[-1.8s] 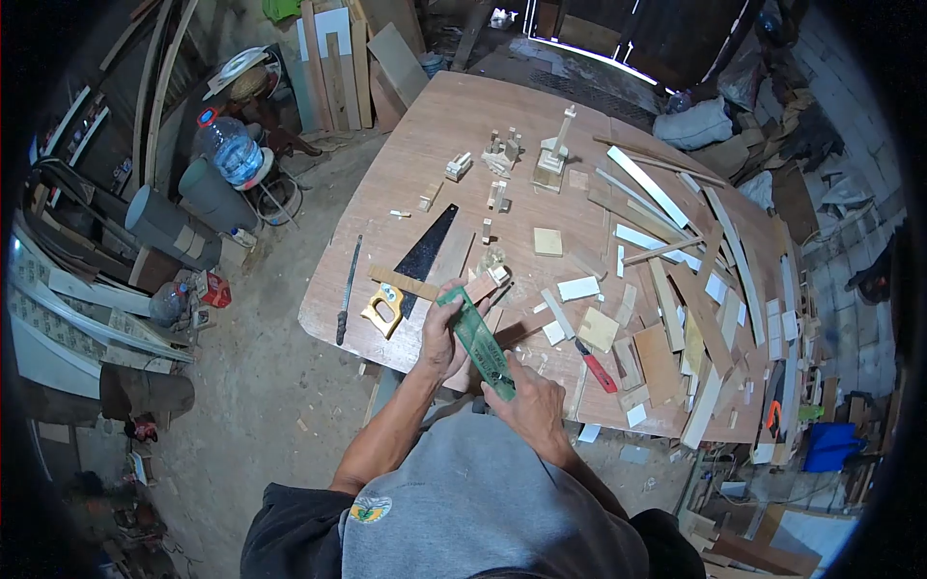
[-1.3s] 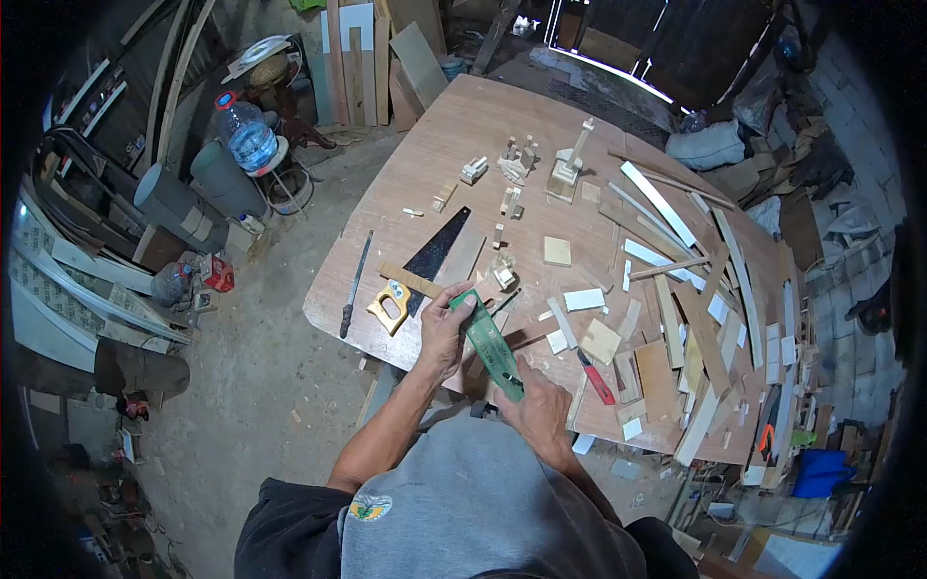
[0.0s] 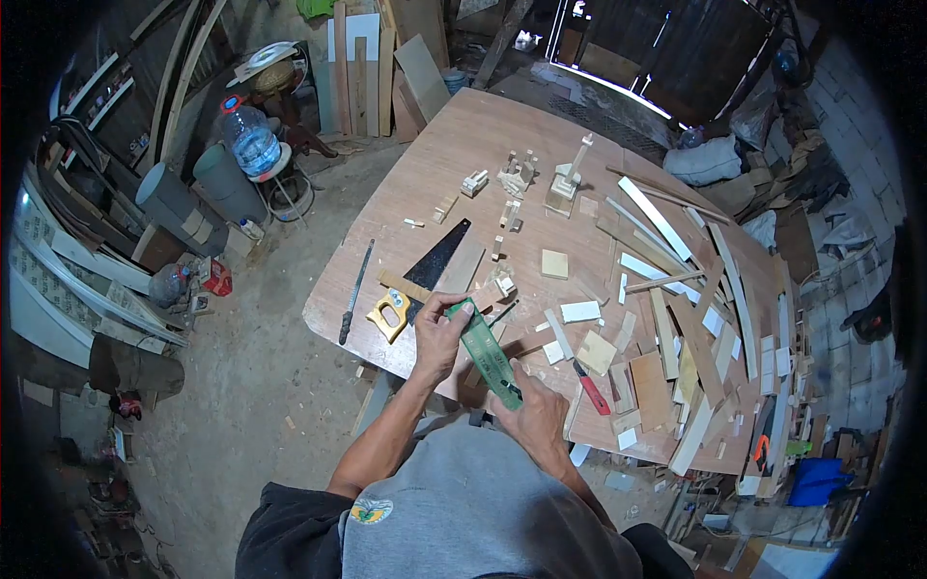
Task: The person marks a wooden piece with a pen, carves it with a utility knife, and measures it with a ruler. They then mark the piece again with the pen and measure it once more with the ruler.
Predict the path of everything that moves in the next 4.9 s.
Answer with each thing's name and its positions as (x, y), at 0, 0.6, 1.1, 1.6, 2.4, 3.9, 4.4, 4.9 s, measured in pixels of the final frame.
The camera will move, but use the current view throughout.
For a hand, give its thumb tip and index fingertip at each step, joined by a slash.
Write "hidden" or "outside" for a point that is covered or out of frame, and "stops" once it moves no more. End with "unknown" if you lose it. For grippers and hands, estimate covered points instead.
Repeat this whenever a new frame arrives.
green translucent ruler: (485, 353) (492, 378) (495, 379) (482, 357) (504, 366) (510, 350) (501, 351) (510, 357)
small flat wooden piece: (484, 297) (475, 306) (481, 308) (485, 304) (514, 294) (524, 280) (514, 282) (526, 287)
black pen: (513, 389) (511, 358) (509, 329) (485, 360) (547, 294) (548, 311) (537, 318) (542, 316)
left hand: (469, 307)/(469, 298) (461, 314)/(459, 308) (466, 314)/(465, 308) (470, 312)/(461, 307) (500, 297)/(492, 291) (508, 283)/(501, 279) (499, 286)/(493, 281) (509, 291)/(504, 284)
right hand: (495, 397)/(516, 360) (538, 370)/(546, 344) (496, 326)/(497, 315) (473, 368)/(489, 329) (526, 307)/(525, 283) (534, 294)/(531, 291) (524, 303)/(526, 293) (527, 304)/(528, 291)

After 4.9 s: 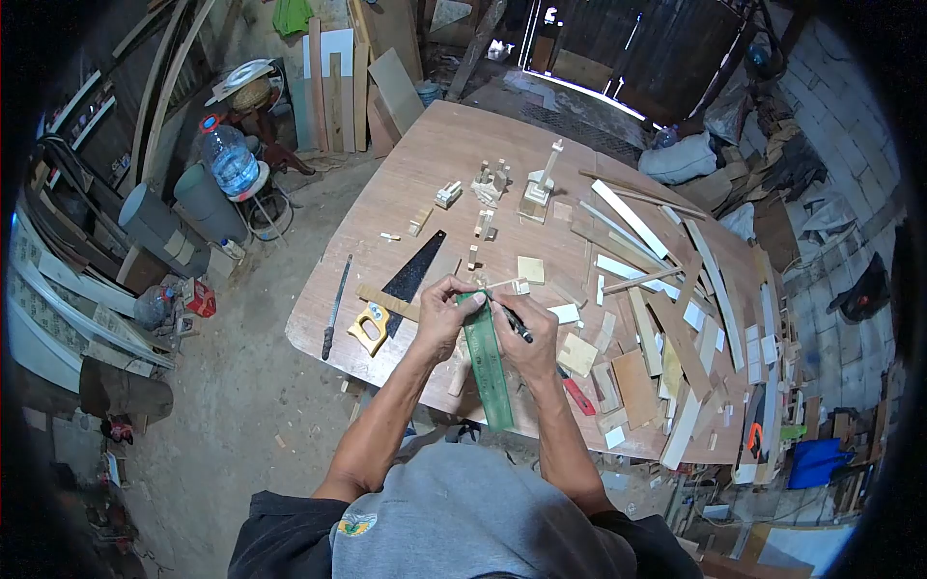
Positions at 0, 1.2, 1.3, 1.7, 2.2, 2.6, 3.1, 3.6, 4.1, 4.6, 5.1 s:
green translucent ruler: (487, 362) (475, 340) (470, 339) (474, 358) (473, 359) (480, 353) (477, 338) (475, 338) stops
small flat wooden piece: (498, 292) (483, 290) (480, 289) (470, 287) (477, 285) (478, 285) (482, 287) (479, 289) stops
black pen: (514, 320) (496, 348) (493, 350) (501, 370) (498, 369) (505, 364) (501, 346) (497, 346) stops
left hand: (482, 297)/(476, 291) (470, 295)/(471, 285) (457, 287)/(467, 284) (427, 272)/(457, 283) (426, 268)/(462, 282) (431, 269)/(463, 280) (467, 298)/(469, 284) (463, 296)/(465, 283) (459, 298)/(461, 285) stops
right hand: (499, 309)/(499, 297) (473, 371)/(491, 333) (474, 369)/(488, 333) (480, 392)/(494, 353) (478, 393)/(492, 354) (484, 385)/(500, 347) (478, 370)/(496, 331) (476, 370)/(491, 333) stops

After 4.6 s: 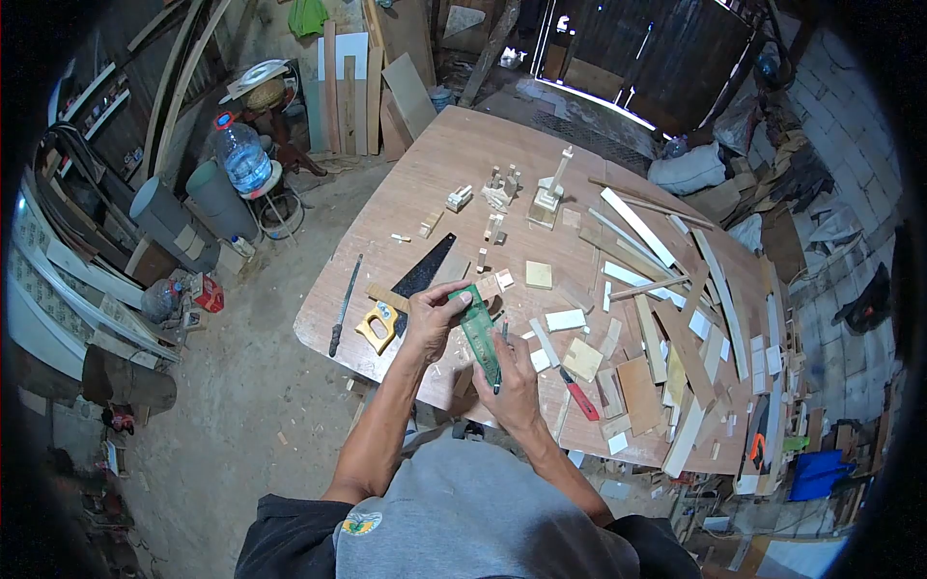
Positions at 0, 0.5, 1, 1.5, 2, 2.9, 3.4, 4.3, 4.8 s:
green translucent ruler: (479, 336) (477, 334) (490, 358) (478, 327) (480, 327) (480, 349) (478, 360) stops
black pen: (503, 345) (500, 341) (522, 322) (492, 326) (495, 326) (496, 326) (502, 314) (518, 323) (507, 295)
right hand: (481, 368)/(496, 331) (480, 365)/(494, 330) (508, 312)/(507, 301) (470, 350)/(480, 318) (475, 348)/(482, 317) (488, 325)/(490, 305) (493, 311)/(490, 306) (507, 318)/(505, 315) (497, 296)/(501, 301)

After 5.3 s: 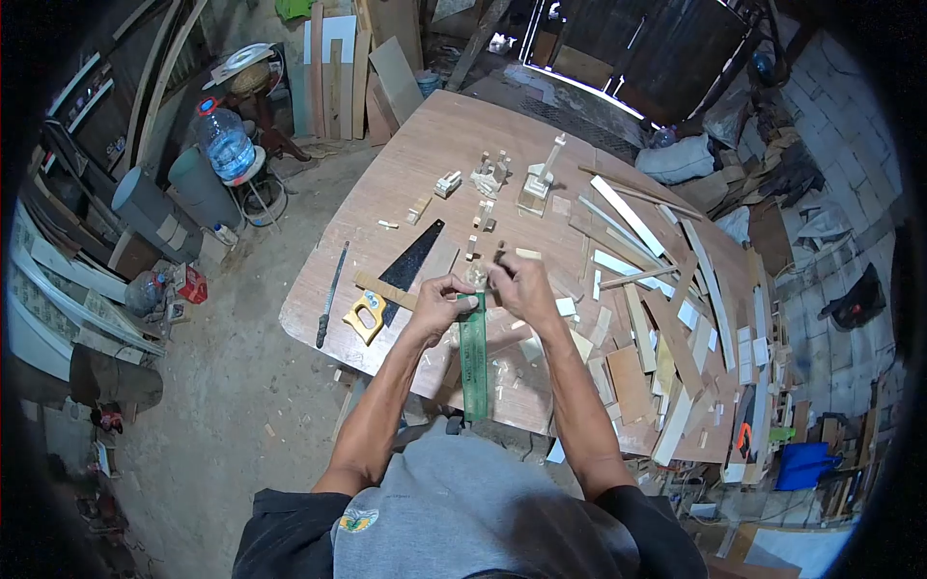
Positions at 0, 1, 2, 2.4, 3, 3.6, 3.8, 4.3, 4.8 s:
green translucent ruler: (474, 358) (471, 359) (482, 333) (481, 320) (479, 318) (475, 318) (475, 318) (476, 324) (475, 326)
small flat wooden piece: (491, 300) (485, 296) (466, 266) (478, 268) (478, 267) (476, 268) stops
black pen: (501, 266) (530, 283) (512, 344) (506, 326) (500, 322) (496, 322) (496, 323) (498, 329) (496, 332)
left hand: (478, 302)/(475, 293) (466, 300)/(462, 292) (445, 265)/(451, 263) (460, 273)/(464, 264) (463, 274)/(466, 262) (460, 277)/(462, 265) stops
right hand: (490, 265)/(495, 272) (511, 277)/(510, 269) (491, 373)/(501, 339) (489, 357)/(497, 324) (484, 355)/(496, 321) (484, 356)/(493, 321) (484, 357)/(493, 322) (482, 361)/(492, 327) (481, 364)/(491, 331)

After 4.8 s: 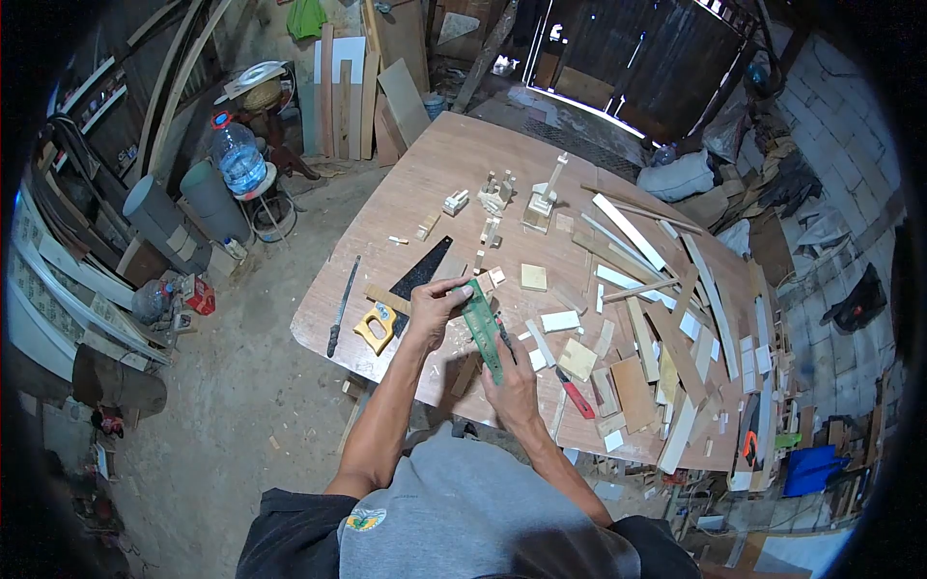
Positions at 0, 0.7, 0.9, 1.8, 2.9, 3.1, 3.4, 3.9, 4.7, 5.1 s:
green translucent ruler: (484, 330) (479, 331) (477, 332) (483, 350) (477, 355) (480, 355) (472, 357) (476, 361) (472, 339) (471, 342)
small flat wooden piece: (484, 282) (478, 282) (477, 281) (479, 286) (480, 291) (487, 291) (488, 298) (491, 303) (470, 289) (463, 282)
black pen: (504, 336) (500, 336) (507, 334) (493, 311) (515, 304) (507, 298) (503, 300) (504, 305) (503, 324) (497, 343)
left hand: (469, 290)/(469, 279) (464, 289)/(464, 279) (462, 289)/(462, 278) (463, 293)/(462, 282) (465, 297)/(464, 285) (471, 298)/(471, 288) (474, 304)/(476, 295) (477, 309)/(478, 300) (454, 294)/(454, 286) (441, 273)/(449, 283)
right hand: (490, 367)/(499, 334) (483, 367)/(493, 332) (495, 358)/(495, 331) (494, 315)/(489, 298) (517, 308)/(515, 302) (513, 306)/(511, 302) (507, 302)/(501, 295) (513, 306)/(508, 300) (486, 362)/(494, 335) (483, 381)/(492, 349)

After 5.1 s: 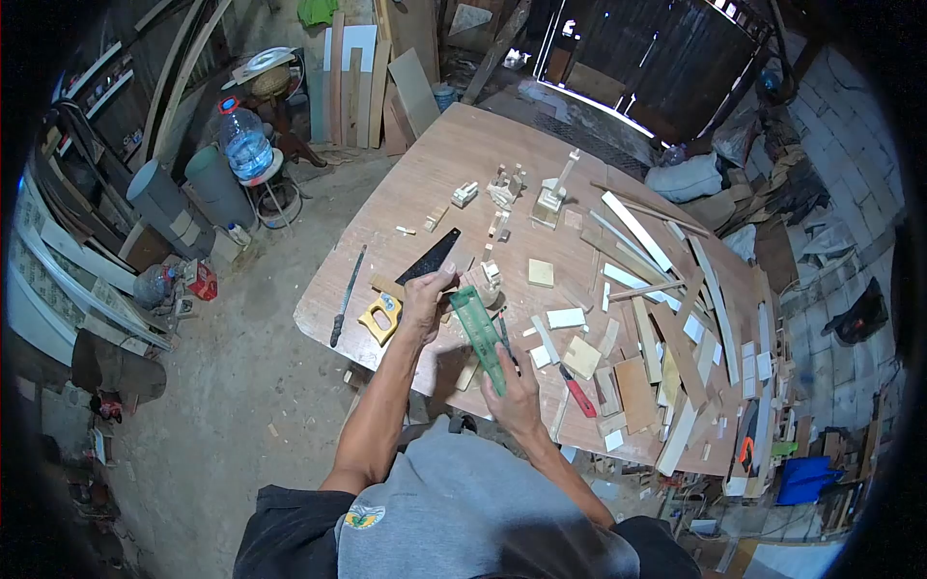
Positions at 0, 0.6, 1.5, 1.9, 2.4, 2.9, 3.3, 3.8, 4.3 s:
black pen: (505, 339) (509, 322) (511, 323) (510, 325) (509, 331) (509, 331) (516, 294) (513, 317) (513, 319)
left hand: (451, 266)/(459, 276) (471, 282)/(470, 269) stops
right hand: (490, 377)/(500, 345) (495, 361)/(505, 329) (498, 362)/(509, 329) (496, 365)/(507, 332) (494, 372)/(504, 339) (509, 357)/(511, 334) (520, 323)/(521, 301) (487, 349)/(507, 321) (489, 349)/(507, 320)

